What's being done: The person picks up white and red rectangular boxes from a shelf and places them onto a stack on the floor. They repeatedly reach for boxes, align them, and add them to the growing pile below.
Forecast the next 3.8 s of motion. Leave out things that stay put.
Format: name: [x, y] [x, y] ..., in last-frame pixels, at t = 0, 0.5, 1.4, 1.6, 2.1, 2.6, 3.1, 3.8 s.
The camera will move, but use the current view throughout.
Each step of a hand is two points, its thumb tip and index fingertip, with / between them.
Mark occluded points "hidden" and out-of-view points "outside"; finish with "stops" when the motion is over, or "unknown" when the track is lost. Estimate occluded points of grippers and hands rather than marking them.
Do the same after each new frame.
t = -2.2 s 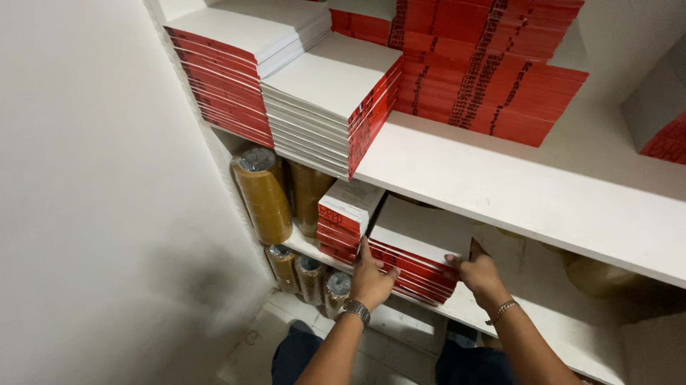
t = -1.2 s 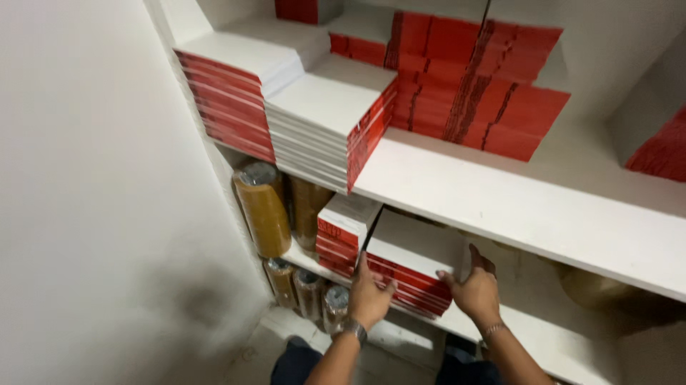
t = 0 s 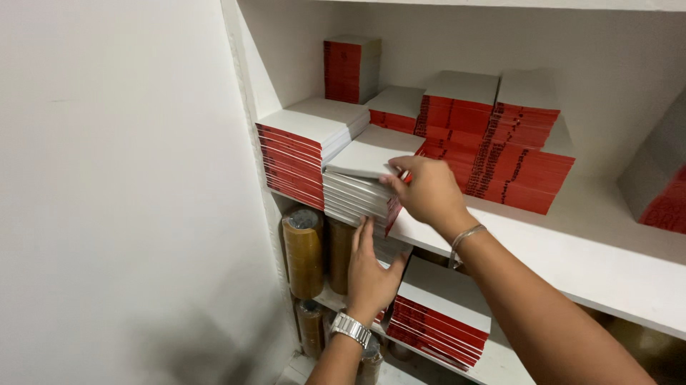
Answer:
white pad with red spine: [375, 153] [371, 193] [449, 332] [464, 308] [448, 290] stops
left hand: [404, 258]/[372, 220] [376, 211]/[373, 208] [411, 344]/[414, 341] [414, 339]/[412, 327] [424, 328]/[392, 300] [418, 320]/[394, 296] [420, 317]/[393, 292] [406, 233]/[407, 228]
right hand: [387, 180]/[390, 165] [391, 244]/[387, 229] [489, 355]/[484, 339] [500, 333]/[523, 324] [478, 312]/[486, 306] [472, 307]/[495, 307] [464, 315]/[487, 329] [469, 293]/[464, 279]

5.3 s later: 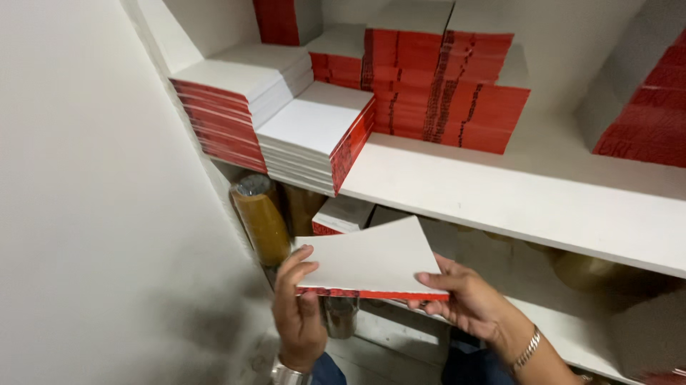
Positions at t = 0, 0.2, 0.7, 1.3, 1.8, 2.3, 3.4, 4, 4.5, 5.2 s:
white pad with red spine: [370, 262] [401, 261] [412, 237] [408, 236] stops
bright white pad with red spine: [318, 118] [318, 118] [318, 118] [318, 118] [318, 118] [318, 118] [322, 124] [342, 168] [369, 275] [416, 238]
left hand: [306, 293]/[315, 266] [330, 286]/[321, 260] [389, 295]/[365, 270] [389, 270]/[354, 243] [388, 271]/[356, 244] [385, 263]/[378, 243] [371, 243]/[358, 185] [350, 222]/[349, 187] [326, 282]/[316, 265] [384, 279]/[356, 256]
right hand: [418, 280]/[405, 262] [443, 285]/[437, 261] [439, 257]/[443, 258] [437, 259]/[438, 261] [429, 255]/[452, 240] [433, 254]/[458, 230] [336, 159]/[358, 127] [345, 197]/[364, 165] [413, 264]/[402, 262] [446, 241]/[451, 239]

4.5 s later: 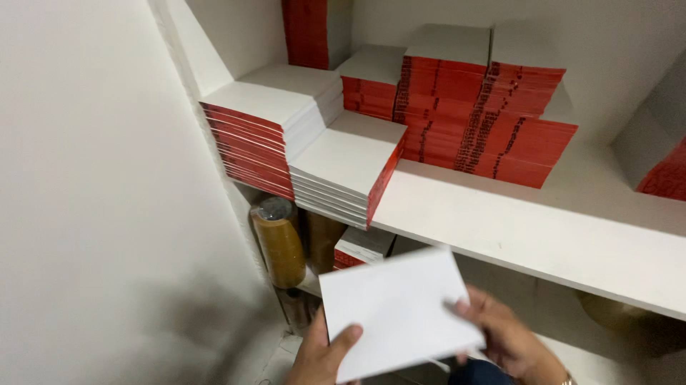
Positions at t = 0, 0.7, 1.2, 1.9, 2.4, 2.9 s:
bright white pad with red spine: [400, 312] [443, 269] [438, 269] [436, 269] [442, 272] [442, 272]
left hand: [361, 325]/[344, 300] [415, 316]/[381, 287] [421, 306]/[376, 271] [414, 302]/[379, 272] [399, 288]/[397, 278] [390, 201]/[358, 175]
right hand: [451, 306]/[436, 300] [479, 276]/[482, 273] [466, 275]/[470, 284] [459, 277]/[484, 284] [473, 288]/[472, 277] [478, 224]/[474, 198]

